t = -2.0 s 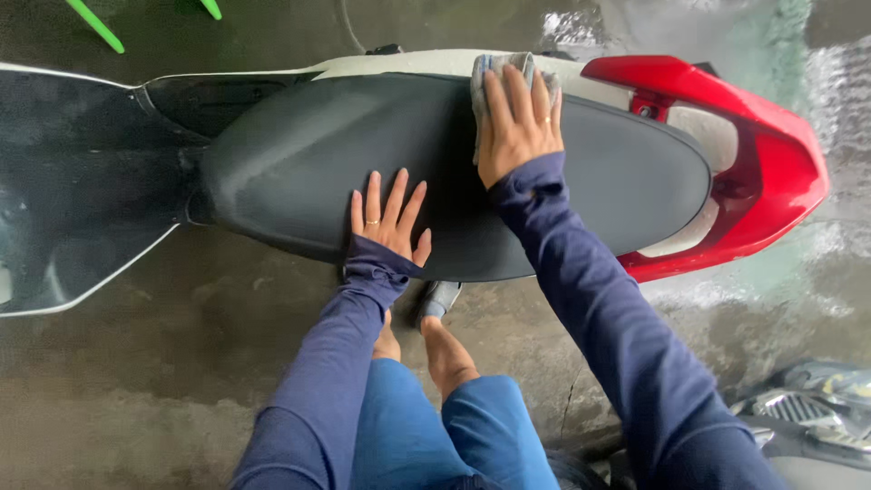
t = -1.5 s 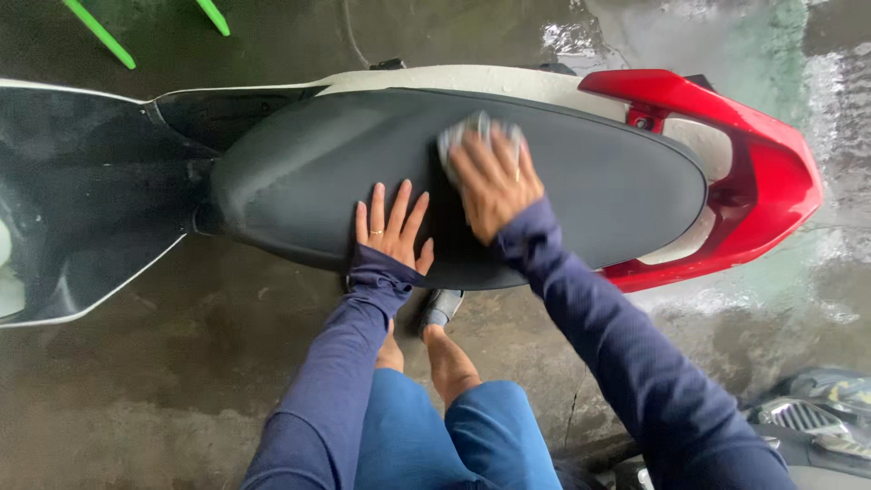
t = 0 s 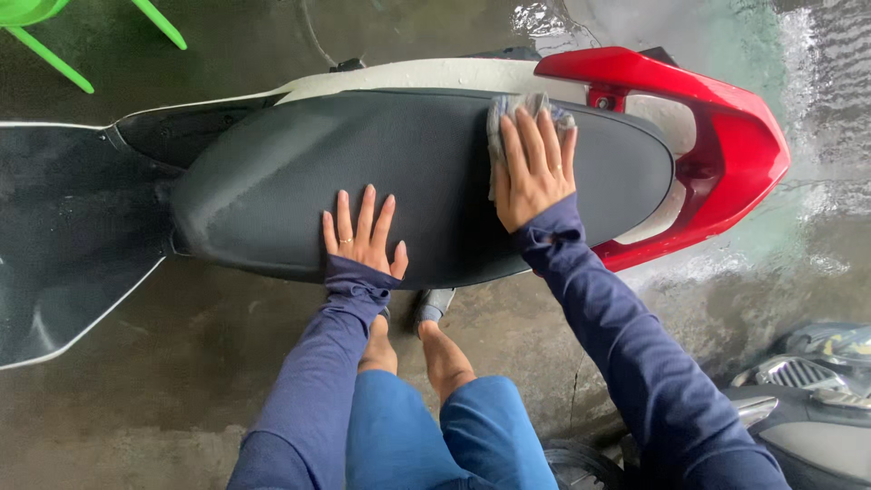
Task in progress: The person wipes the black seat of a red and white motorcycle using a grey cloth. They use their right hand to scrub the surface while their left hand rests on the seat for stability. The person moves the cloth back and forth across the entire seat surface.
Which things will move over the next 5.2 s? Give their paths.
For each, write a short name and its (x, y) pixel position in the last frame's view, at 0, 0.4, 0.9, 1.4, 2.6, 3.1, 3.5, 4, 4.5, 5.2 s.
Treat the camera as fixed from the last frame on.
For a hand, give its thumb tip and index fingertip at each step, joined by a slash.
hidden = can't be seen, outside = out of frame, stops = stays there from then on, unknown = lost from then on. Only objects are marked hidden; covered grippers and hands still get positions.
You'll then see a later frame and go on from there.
grey cloth: (528, 125) (519, 142) (584, 95) (637, 170) (457, 231) (462, 85) (458, 121) (516, 85) (557, 106) (637, 182)
right hand: (499, 162)/(502, 119) (494, 177)/(490, 142) (556, 123)/(567, 85) (611, 194)/(619, 156) (446, 266)/(430, 245) (437, 111)/(439, 76) (449, 173)/(420, 128) (504, 121)/(502, 76) (540, 156)/(535, 109) (617, 208)/(636, 170)

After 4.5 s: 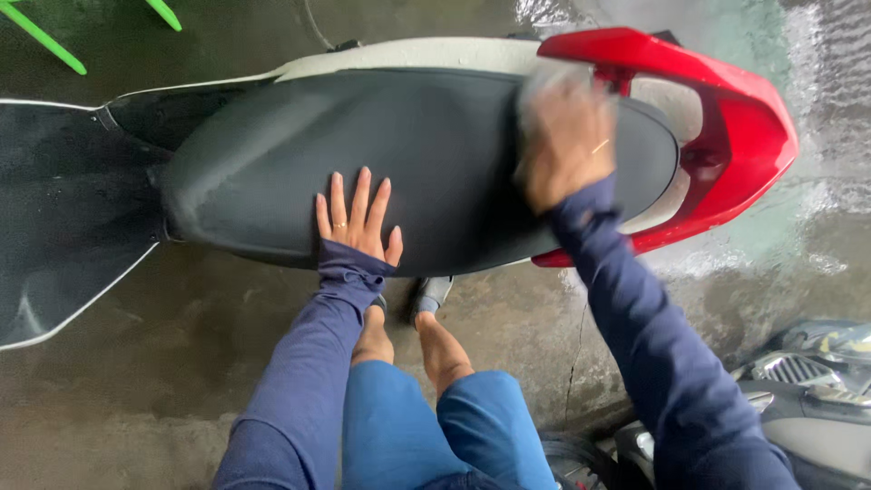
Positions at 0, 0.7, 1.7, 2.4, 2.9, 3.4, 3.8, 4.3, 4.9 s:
grey cloth: (561, 90) (641, 171) (473, 205) (423, 92) (420, 95) (375, 94) (391, 130) (304, 123) (235, 181)
left hand: (398, 231)/(387, 181) (396, 228)/(388, 181) (393, 221)/(382, 179) (456, 123)/(453, 82) (450, 133)/(434, 74) (405, 124)/(395, 81) (409, 161)/(415, 126) (368, 162)/(376, 138) (271, 204)/(264, 183)
right hand: (542, 142)/(538, 93) (620, 198)/(640, 159) (454, 240)/(438, 211) (509, 178)/(512, 124) (512, 179)/(513, 126) stops

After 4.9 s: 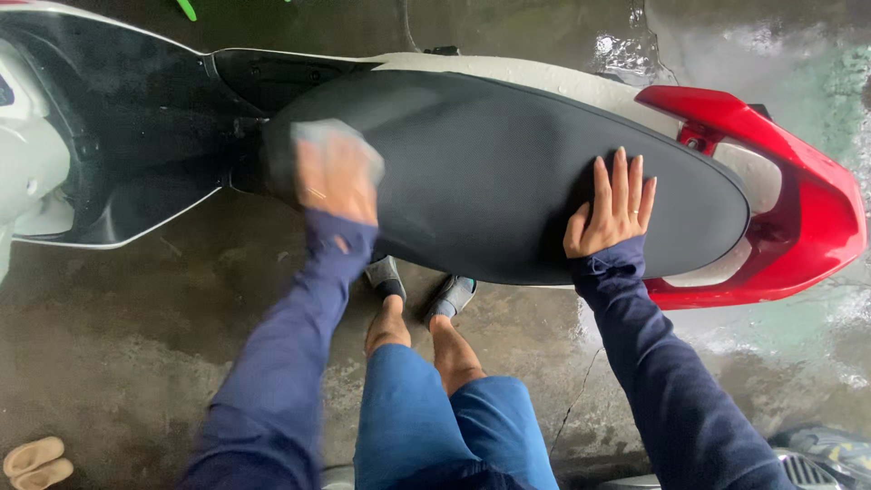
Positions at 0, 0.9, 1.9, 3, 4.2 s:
grey cloth: (336, 147) (430, 215) (531, 93) (505, 121) (418, 151)
left hand: (359, 176)/(360, 155) (451, 247)/(452, 221) (548, 142)/(559, 98) (508, 155)/(526, 118) (421, 168)/(439, 138)

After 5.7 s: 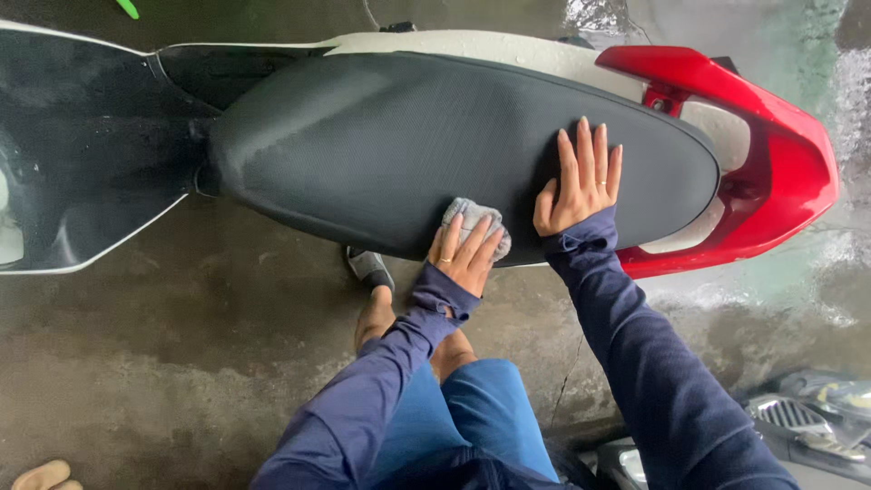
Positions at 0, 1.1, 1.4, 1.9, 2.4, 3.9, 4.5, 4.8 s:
grey cloth: (475, 226) (486, 82) (483, 85) (461, 81) (370, 72) (409, 174) (512, 174) (514, 100)
left hand: (488, 249)/(498, 228) (494, 119)/(505, 74) (491, 109)/(502, 75) (474, 113)/(482, 68) (408, 106)/(405, 64) (449, 201)/(438, 169) (436, 209)/(440, 167) (434, 213)/(436, 168)
right hand: (553, 186)/(561, 131) (548, 189)/(561, 135) (547, 190)/(560, 135) (551, 191)/(562, 136) (551, 189)/(564, 134) (551, 187)/(559, 134) (493, 192)/(490, 159) (474, 137)/(481, 92)

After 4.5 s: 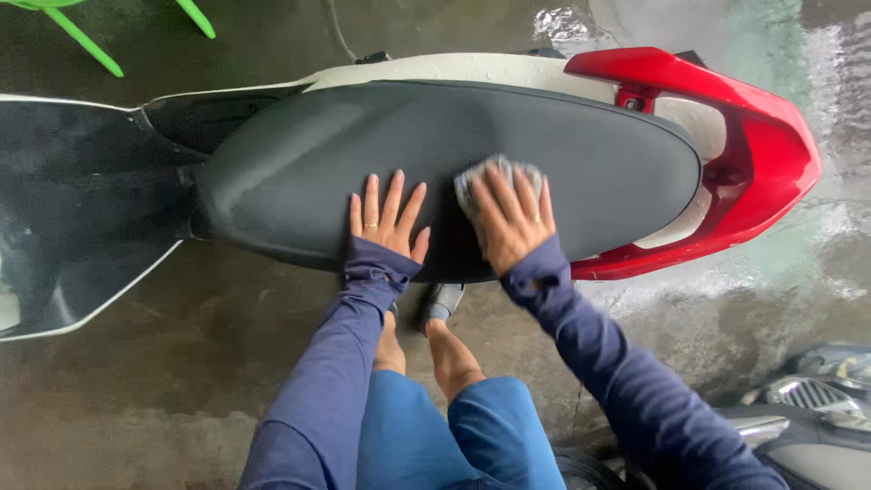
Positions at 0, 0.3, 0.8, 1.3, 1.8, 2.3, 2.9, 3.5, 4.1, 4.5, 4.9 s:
grey cloth: (497, 182) (489, 111) (510, 93) (519, 138) (598, 111) (648, 106) (686, 153) (683, 188) (592, 197) (482, 234) (466, 205)
right hand: (481, 203)/(473, 170) (455, 151)/(456, 107) (481, 130)/(476, 95) (500, 153)/(494, 120) (563, 147)/(575, 107) (603, 146)/(609, 99) (644, 168)/(664, 132) (649, 207)/(682, 177) (547, 233)/(554, 203) (474, 255)/(461, 226) (457, 222)/(442, 192)

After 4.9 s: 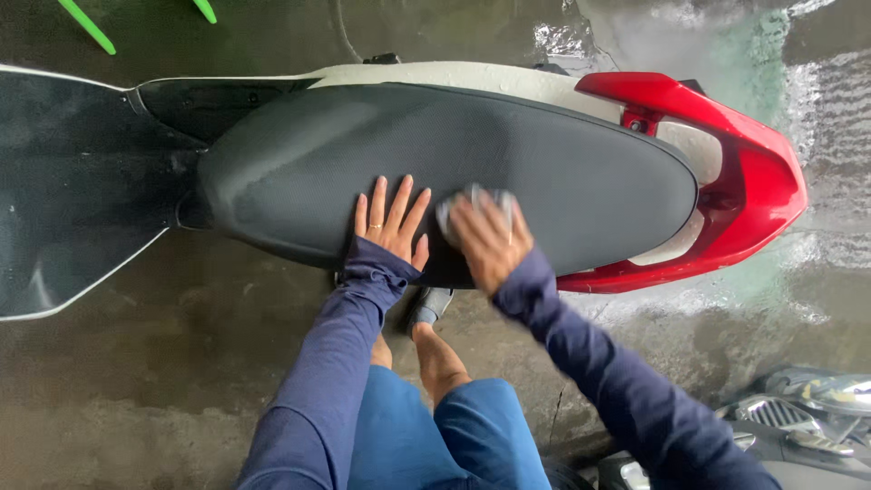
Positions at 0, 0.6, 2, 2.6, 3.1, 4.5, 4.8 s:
grey cloth: (475, 212) (449, 144) (585, 101) (631, 130) (672, 188) (475, 249) (472, 212)
right hand: (464, 229)/(452, 198) (443, 160)/(427, 118) (552, 132)/(564, 98) (595, 162)/(611, 126) (635, 210)/(651, 180) (468, 267)/(452, 241) (463, 219)/(453, 187)

